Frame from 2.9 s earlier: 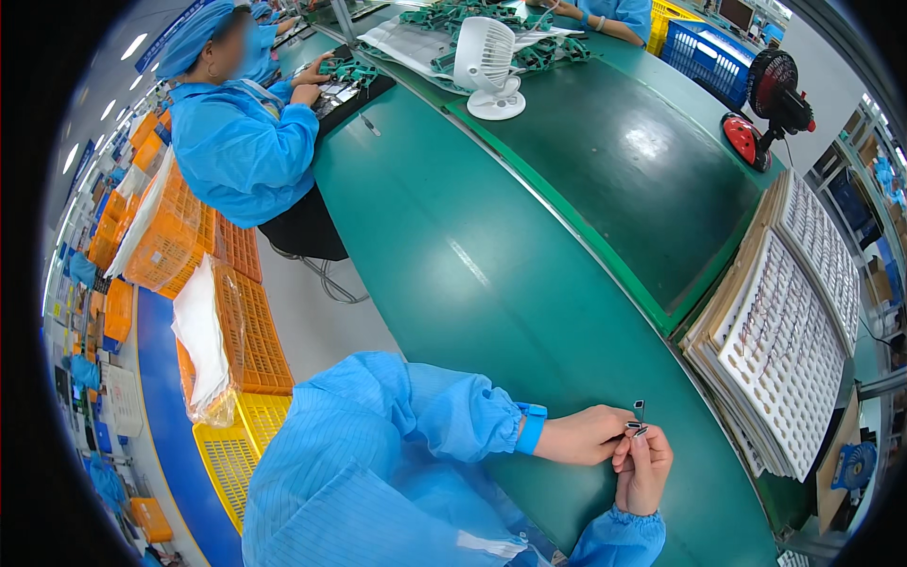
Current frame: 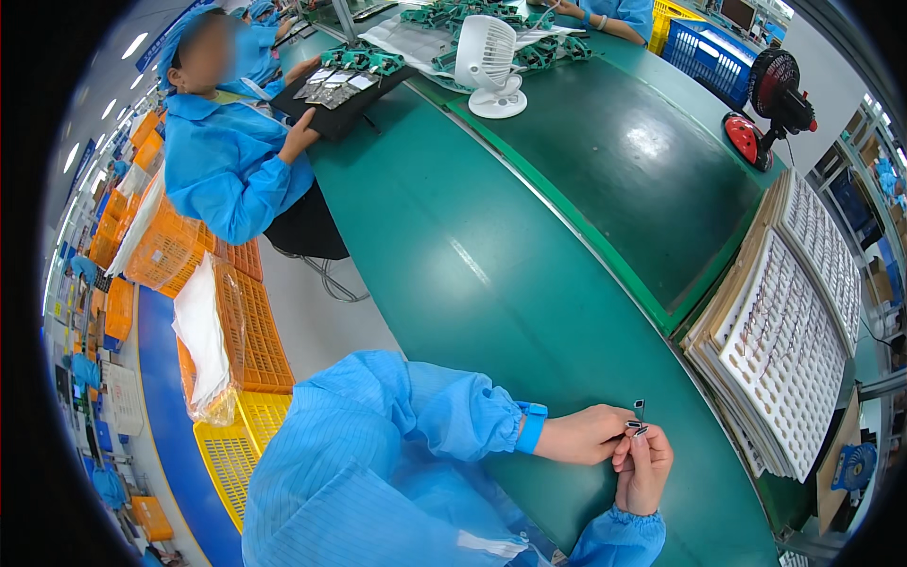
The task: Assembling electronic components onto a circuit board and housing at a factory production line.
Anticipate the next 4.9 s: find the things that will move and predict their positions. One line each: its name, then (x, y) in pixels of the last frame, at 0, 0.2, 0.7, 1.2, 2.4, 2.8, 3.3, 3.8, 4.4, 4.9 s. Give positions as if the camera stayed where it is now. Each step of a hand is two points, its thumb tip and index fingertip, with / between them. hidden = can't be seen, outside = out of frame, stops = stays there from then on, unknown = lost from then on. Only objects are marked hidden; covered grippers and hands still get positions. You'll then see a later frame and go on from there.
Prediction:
black mat with three circuit board assemblies: (342, 89) (342, 89) (342, 89) (451, 257) (511, 426) stops
bunch of small wired speakers: hidden (637, 425) (639, 421) (630, 408) (607, 488) (605, 463) (601, 469) (601, 481) (559, 420) (558, 418)
left hand: (621, 443)/(619, 447) (620, 446)/(616, 450) (563, 465)/(591, 453) (400, 160)/(399, 158) (612, 466)/(628, 465) (619, 446)/(632, 445) (595, 441)/(624, 451) (587, 474)/(615, 466) (561, 399)/(581, 399) (563, 398)/(574, 399)

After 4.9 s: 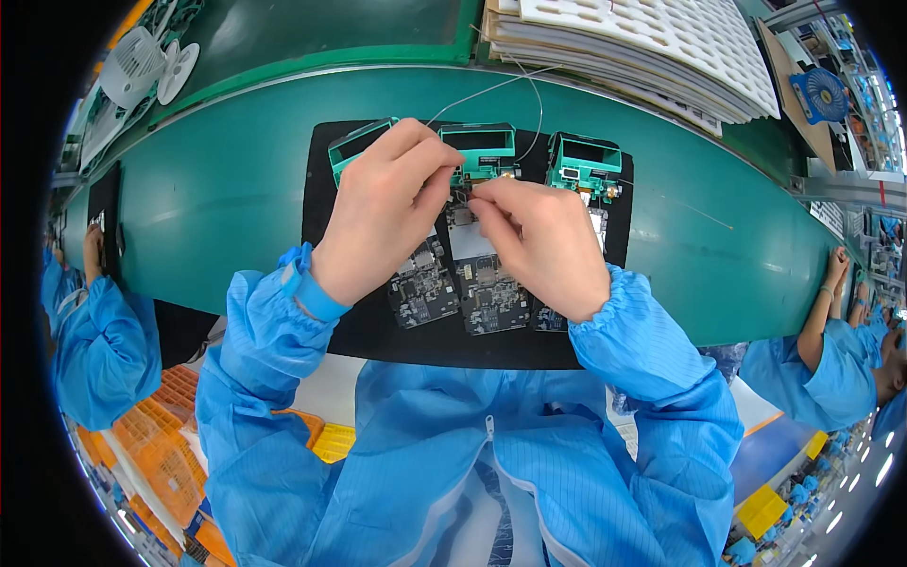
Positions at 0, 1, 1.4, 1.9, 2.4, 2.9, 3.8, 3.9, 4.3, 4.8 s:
bunch of small wired speakers: (468, 196) (407, 218) (351, 181) (361, 179) (344, 180) stops
small white adhesive backing pieces: hidden hidden hidden hidden hidden hidden hidden (481, 156) (468, 259) (523, 302)
left hand: (444, 172)/(453, 161) (395, 222)/(401, 199) (341, 182)/(344, 164) (348, 194)/(356, 170) (328, 206)/(354, 169) (314, 204)/(349, 174) (324, 172)/(325, 163) (325, 172)/(324, 162) (441, 264)/(437, 255) (447, 301)/(458, 285)
right hand: (486, 210)/(484, 199) (434, 234)/(433, 216) (379, 201)/(390, 196) (387, 202)/(397, 199) (557, 190)/(557, 179) (571, 174)/(579, 187) (461, 158)/(474, 163) (487, 142)/(498, 145) (471, 242)/(466, 237) (549, 299)/(542, 289)

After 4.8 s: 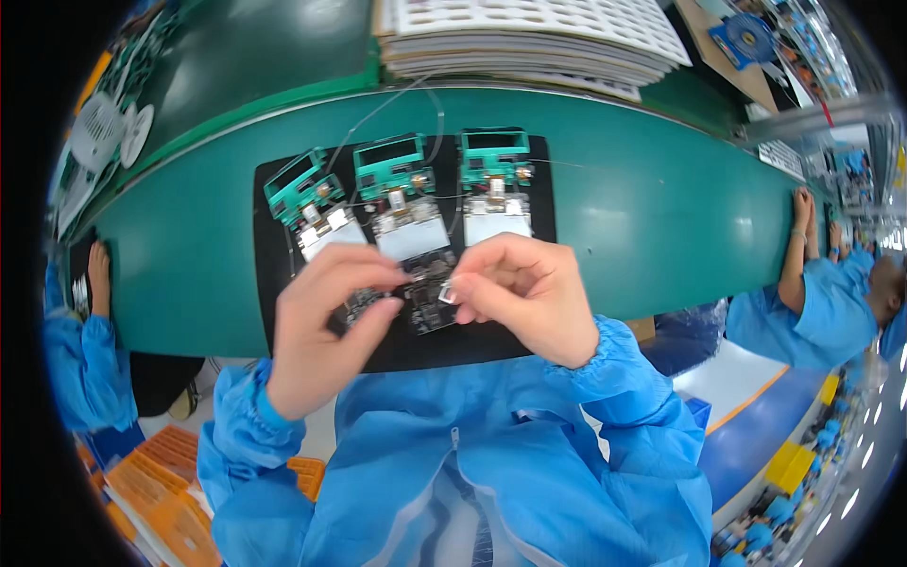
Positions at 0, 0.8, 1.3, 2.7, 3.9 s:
black mat with three circuit board assemblies: (408, 255) (408, 246) (398, 244) (72, 319) (72, 319)
left hand: (380, 303)/(384, 285) (251, 273)/(247, 232) (267, 260)/(273, 214) (121, 320)/(116, 310) unknown
right hand: (471, 283)/(466, 276) (598, 293)/(600, 294) (542, 302)/(549, 295) (371, 363)/(383, 354) (148, 304)/(134, 287)

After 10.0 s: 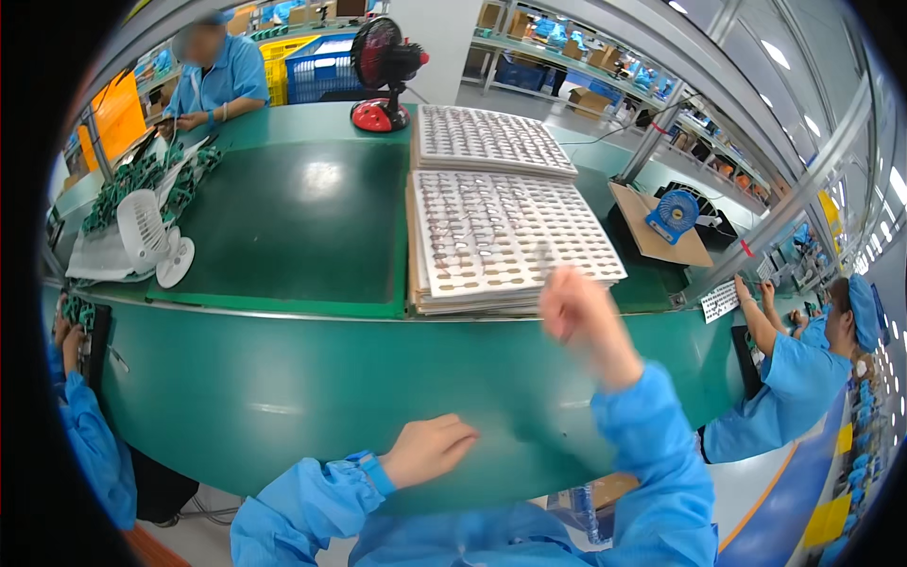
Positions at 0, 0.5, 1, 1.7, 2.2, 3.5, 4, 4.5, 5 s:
bunch of small wired speakers: (546, 258) (473, 367) (465, 381) (488, 374) (490, 372) (488, 373) (487, 373) (487, 372) hidden
left hand: (472, 444)/(479, 438) (487, 437)/(482, 444) (498, 453)/(492, 449) (504, 451)/(496, 451) stops
right hand: (562, 287)/(558, 299) (481, 387)/(479, 393) (475, 399)/(478, 404) (500, 388)/(496, 395) stops

